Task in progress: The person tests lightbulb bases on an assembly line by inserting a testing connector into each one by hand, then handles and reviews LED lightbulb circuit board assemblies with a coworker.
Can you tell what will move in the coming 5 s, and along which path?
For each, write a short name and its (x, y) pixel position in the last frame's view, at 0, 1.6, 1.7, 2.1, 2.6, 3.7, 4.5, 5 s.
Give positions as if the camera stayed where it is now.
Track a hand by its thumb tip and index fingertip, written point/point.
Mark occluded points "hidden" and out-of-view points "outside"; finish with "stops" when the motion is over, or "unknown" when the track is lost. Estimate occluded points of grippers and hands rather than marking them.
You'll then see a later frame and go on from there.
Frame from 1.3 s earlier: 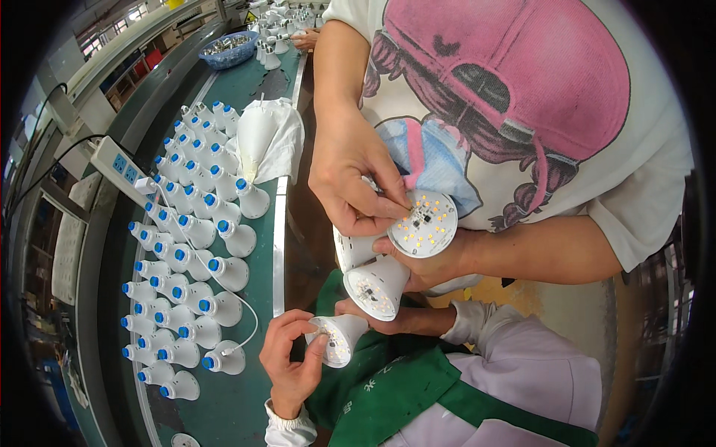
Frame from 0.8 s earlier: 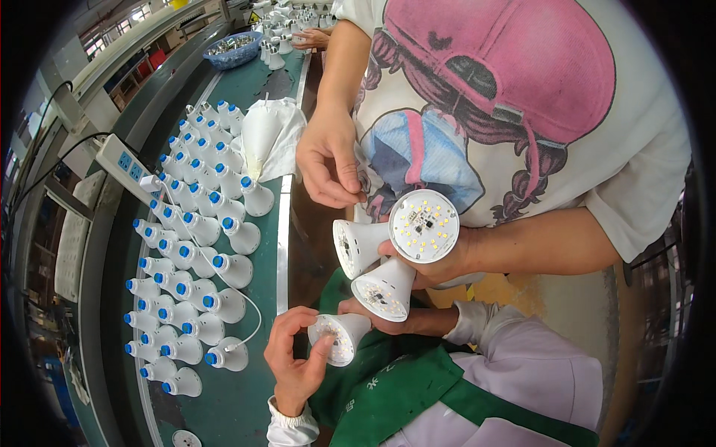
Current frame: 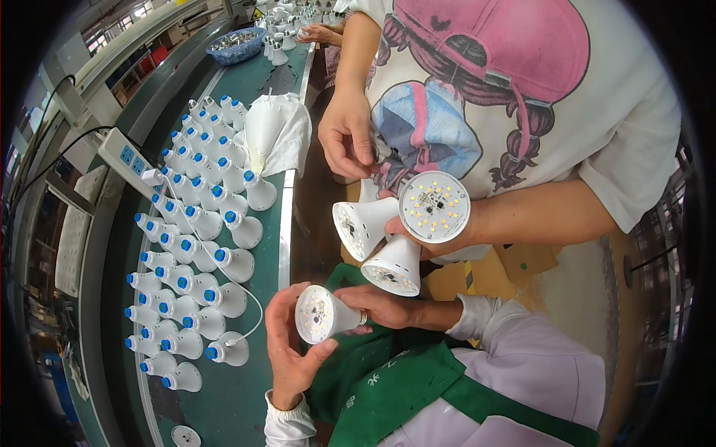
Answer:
white LED bulb housing with exposed circuit board: (326, 315) (325, 312) (324, 311) (326, 313) (326, 310) (344, 123) (345, 131) (377, 198)
right hand: (345, 292)/(334, 316) (348, 299)/(330, 320) (348, 299)/(330, 320) (347, 298)/(331, 319) (346, 296)/(330, 316) (360, 126)/(341, 131) (334, 149)/(336, 137) (364, 212)/(375, 198)

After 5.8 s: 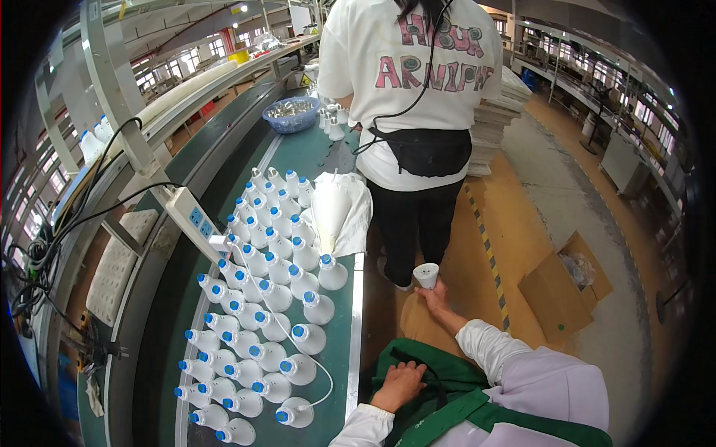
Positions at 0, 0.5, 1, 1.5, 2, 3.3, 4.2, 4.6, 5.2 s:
white LED bulb housing with exposed circuit board: (426, 276) (427, 273) (429, 258) (429, 252) (348, 152) (355, 117) (352, 145) (367, 153) (403, 116)
right hand: (417, 289)/(426, 275) (418, 287)/(426, 275) (416, 273)/(423, 261) (416, 265)/(423, 253) (338, 170)/(347, 153) (344, 132)/(359, 117) (341, 160)/(352, 144) (354, 165)/(369, 153) (394, 131)/(408, 118)

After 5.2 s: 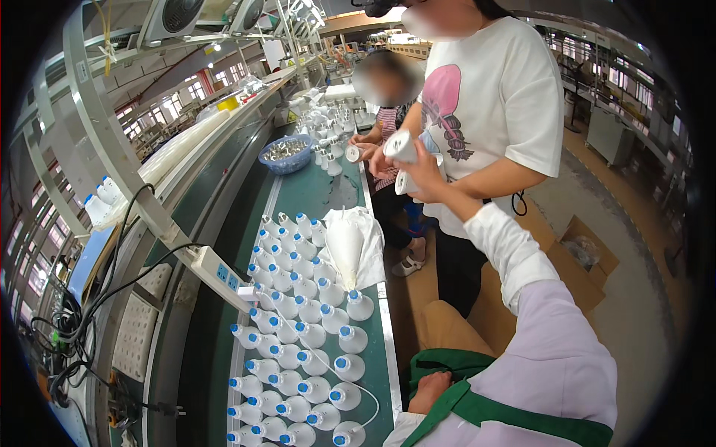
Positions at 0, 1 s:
right hand: (396, 164)/(407, 149) (403, 149)/(406, 137)

